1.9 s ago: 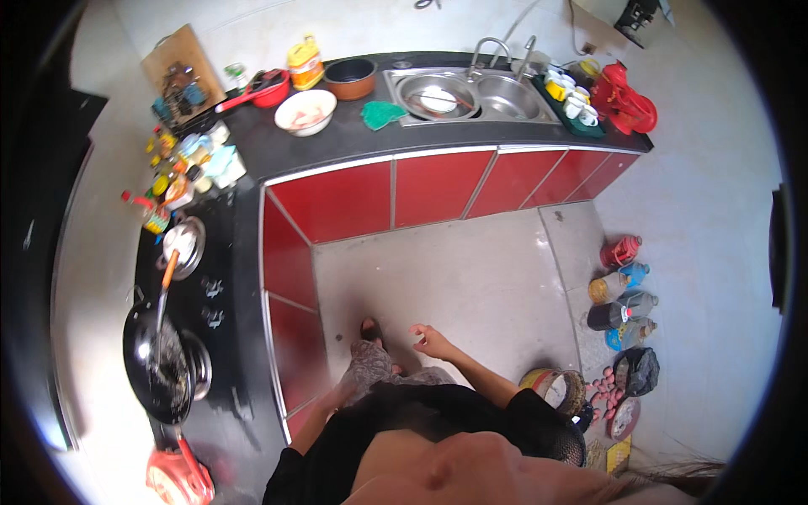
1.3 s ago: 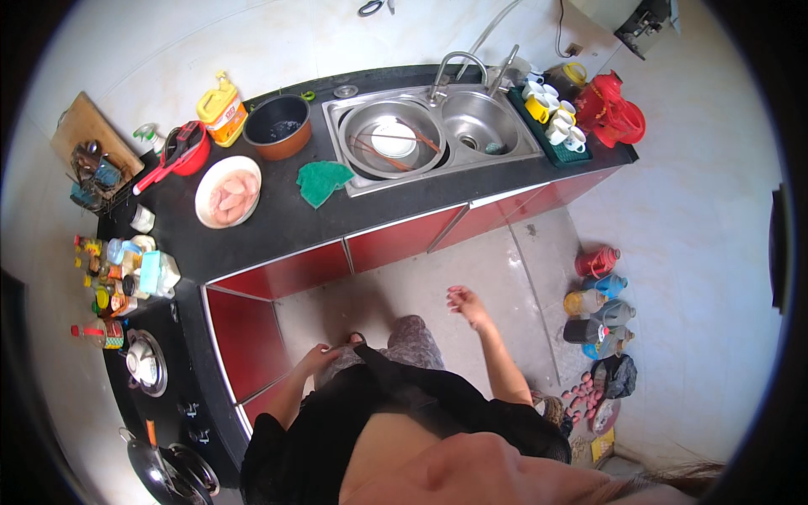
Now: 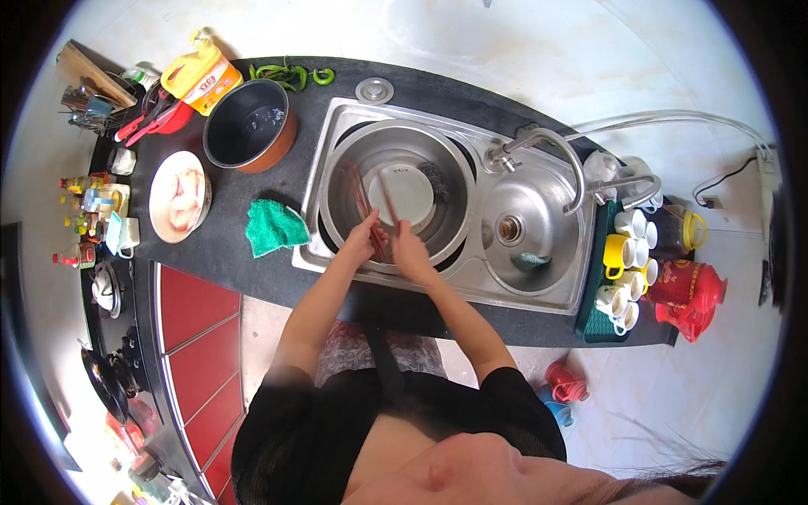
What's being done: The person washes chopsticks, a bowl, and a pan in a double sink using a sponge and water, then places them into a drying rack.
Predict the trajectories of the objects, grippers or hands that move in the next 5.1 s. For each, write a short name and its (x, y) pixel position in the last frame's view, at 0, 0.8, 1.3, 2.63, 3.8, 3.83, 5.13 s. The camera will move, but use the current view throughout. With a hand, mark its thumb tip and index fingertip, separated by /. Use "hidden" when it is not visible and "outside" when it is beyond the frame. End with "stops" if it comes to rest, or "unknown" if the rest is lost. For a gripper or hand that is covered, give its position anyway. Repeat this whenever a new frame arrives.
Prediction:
bunch of brown wooden chopsticks: (374, 212) (375, 220) (392, 222) (433, 249) (448, 251) (446, 249) (451, 244)
white ceramic bowl: (401, 194) (401, 194) (401, 194) (367, 173) (282, 190) stops
steel wool scrubber: (437, 183) (442, 183) (473, 116) stops
left hand: (377, 211)/(379, 224) (379, 214)/(379, 218) (396, 213)/(404, 218) (347, 194)/(352, 156) (329, 233)/(335, 236) (332, 231)/(334, 233) (326, 197)/(327, 153)
right hand: (395, 238)/(402, 227) (448, 189)/(444, 178) (433, 170)/(445, 157) (443, 265)/(433, 260) (450, 269)/(448, 268) (449, 268)/(448, 267) (471, 278)/(467, 273)

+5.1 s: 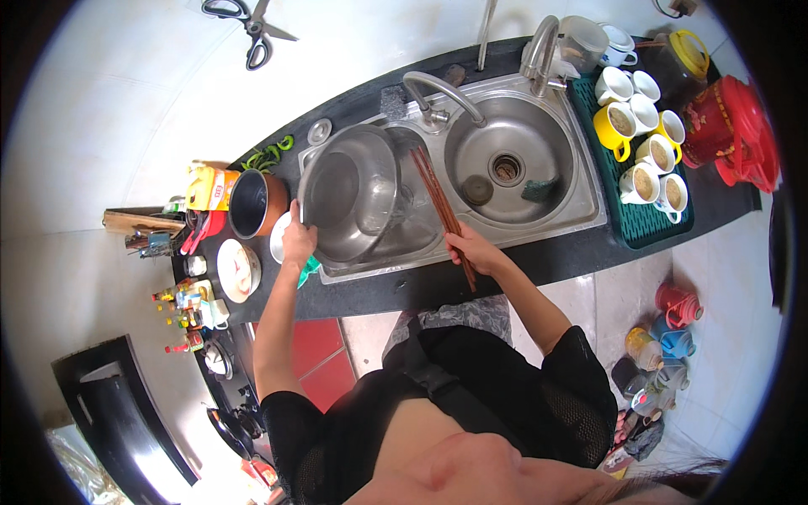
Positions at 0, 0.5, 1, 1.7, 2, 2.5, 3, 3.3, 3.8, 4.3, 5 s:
bunch of brown wooden chopsticks: (444, 215) (410, 227) (372, 216) (371, 235) (371, 235) (371, 235) (492, 162) (452, 205) (379, 235) (379, 222) (399, 216)
large stainless steel basin: (350, 194) (338, 189) (365, 215) (370, 232) (411, 219) (513, 171) (511, 163) (505, 159) stops
teal-grey scouring pad: (539, 189) (539, 189) (539, 189) (507, 117) (499, 72) stops
curved chrome swivel faucet: (433, 83) (433, 83) (433, 83) (433, 83) (433, 83) (433, 83) (433, 83) (433, 83) (433, 83) (391, 100) (384, 101)
left hand: (310, 228)/(295, 200) (309, 243)/(288, 220) (347, 284)/(349, 282) (352, 309)/(354, 305) (378, 293)/(382, 288) (474, 210)/(474, 206) (481, 201)/(478, 199) (453, 203)/(458, 208) (408, 225)/(410, 229) (402, 215)/(407, 217) (414, 212)/(412, 210)
right hand: (446, 237)/(444, 234) (410, 244)/(410, 244) (391, 247)/(389, 227) (511, 121)/(520, 112) (517, 103)/(524, 80) (535, 170)/(545, 163) (500, 160)/(502, 157) (463, 214)/(463, 206) (473, 103)/(496, 89) (430, 144)/(431, 112) (452, 139)/(457, 130)

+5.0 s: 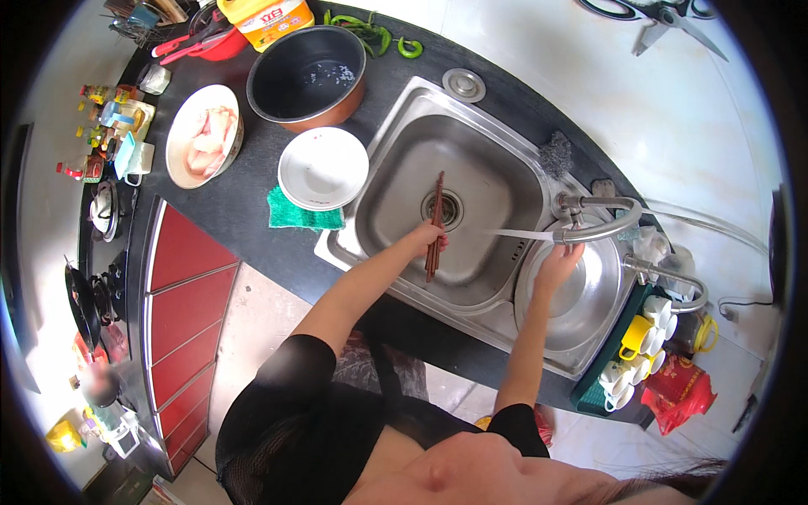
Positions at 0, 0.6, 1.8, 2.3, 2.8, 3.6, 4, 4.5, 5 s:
bunch of brown wooden chopsticks: (434, 227) (467, 237) (467, 222) stops
white ceramic bowl: (323, 168) (323, 168) (333, 172) (312, 175) (312, 175) (312, 175) (312, 175) (308, 167) (297, 170)
green sponge cloth: (302, 211) (302, 211) (224, 216) (278, 128) outside outside (466, 249) (480, 282) (488, 285)
left hand: (444, 232)/(442, 227) (469, 249)/(463, 243) (234, 222)/(226, 212) (284, 139)/(274, 122) outside outside (387, 185)/(394, 187) (293, 179)/(274, 164) (273, 190)/(273, 166)
right hand: (560, 235)/(567, 230) (474, 203)/(472, 208) (354, 191)/(368, 173) (320, 133)/(315, 130) (314, 2)/outside (322, 10)/outside (475, 241)/(467, 228) (485, 278)/(477, 266) (491, 281)/(484, 267)

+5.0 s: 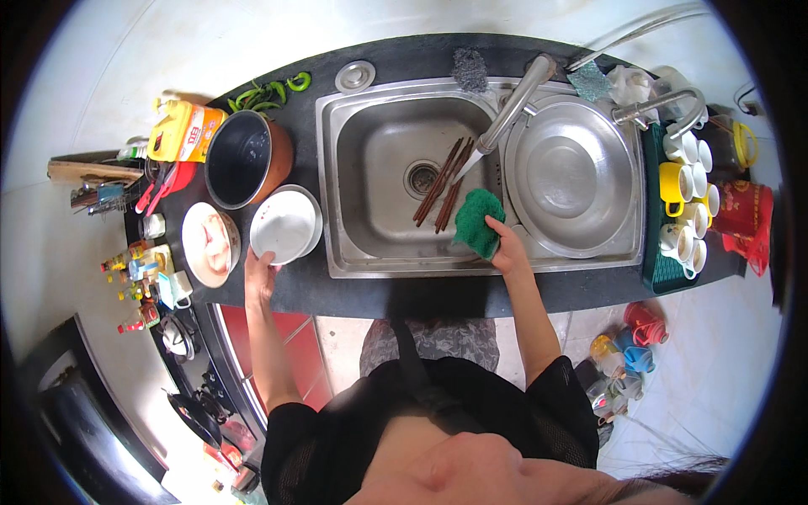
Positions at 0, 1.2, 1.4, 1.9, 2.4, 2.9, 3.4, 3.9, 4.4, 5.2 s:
white ceramic bowl: (283, 227) (446, 194) (422, 193) (422, 179) (429, 178) (432, 193) (424, 202) (416, 191) (429, 193) (388, 172)
green sponge cloth: (478, 223) (423, 180) (414, 188) (441, 198) (454, 201) (451, 165) (429, 175) (408, 187) (438, 166) (461, 194)
left hand: (275, 251)/(268, 234) (407, 183)/(423, 190) (399, 183)/(411, 187) (406, 187)/(402, 181) (421, 210)/(429, 201) (424, 208)/(428, 204) (413, 199)/(420, 195) (413, 199)/(418, 194) (419, 212)/(421, 208) (356, 225)/(343, 208)
right hand: (488, 217)/(477, 209) (415, 186)/(418, 177) (417, 207)/(405, 179) (435, 189)/(452, 176) (446, 188)/(455, 170) (445, 158)/(450, 157) (430, 167)/(433, 162) (412, 181)/(419, 165) (434, 165)/(433, 165) (467, 177)/(459, 178)

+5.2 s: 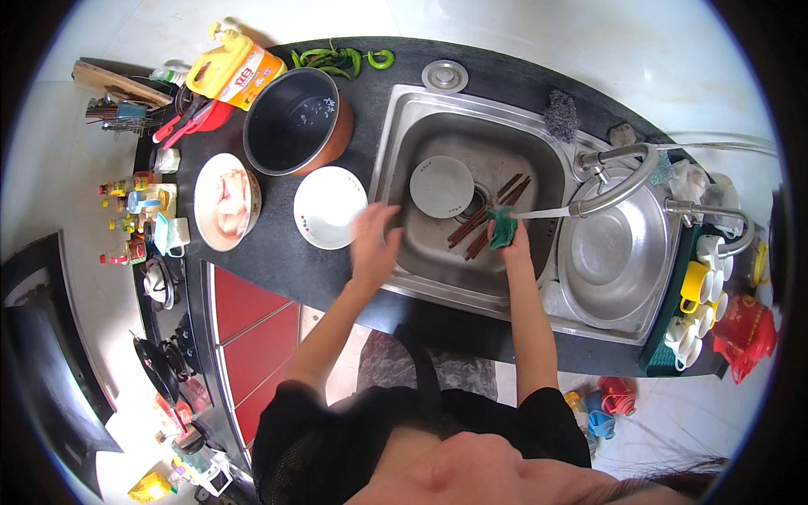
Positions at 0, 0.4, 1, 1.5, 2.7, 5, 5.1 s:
white ceramic bowl: (331, 207) (341, 214) (496, 220) (473, 213) (492, 198) (441, 181) (440, 182)
green sponge cloth: (501, 227) (508, 235) (494, 201) (498, 210) (517, 237) (498, 229) (498, 228)
left hand: (396, 233)/(389, 212) (336, 241)/(330, 223) (481, 196)/(481, 197) (459, 221)/(465, 205) (476, 214)/(472, 199) (421, 195)/(407, 187) (419, 196)/(406, 189)
right hand: (512, 212)/(504, 211) (523, 218)/(514, 214) (483, 207)/(490, 197) (480, 225)/(477, 206) (513, 222)/(527, 207) (504, 210)/(493, 211) (508, 211)/(497, 213)

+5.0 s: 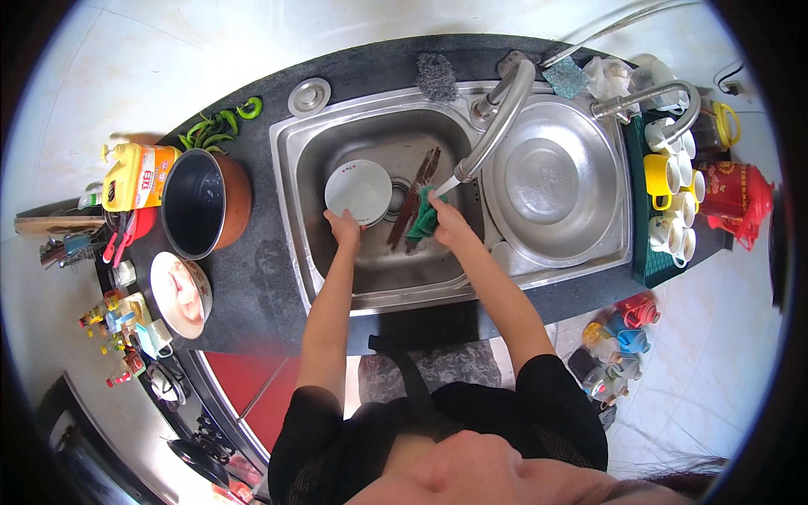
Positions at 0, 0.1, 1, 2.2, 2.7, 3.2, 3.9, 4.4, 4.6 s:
bunch of brown wooden chopsticks: (414, 198) (414, 198) (419, 199) (413, 227) (413, 233) (384, 234) (418, 225) (435, 196) (433, 201)
green sponge cloth: (424, 216) (425, 215) (431, 221) (445, 181) (438, 195) (450, 199) (444, 222) stops
left hand: (348, 211)/(334, 209) (348, 213)/(334, 211) (423, 226)/(416, 218) (424, 231)/(428, 237) (421, 236)/(431, 248) (393, 255)/(405, 263) (409, 230)/(420, 239) (410, 212)/(415, 214) (415, 205)/(417, 205)
right hand: (428, 193)/(419, 198) (434, 193)/(425, 198) (427, 214)/(430, 210) (435, 182)/(440, 176) (440, 181)/(443, 175) (442, 185)/(454, 182) (438, 177)/(432, 182) (435, 183)/(441, 164) (434, 183)/(427, 186)

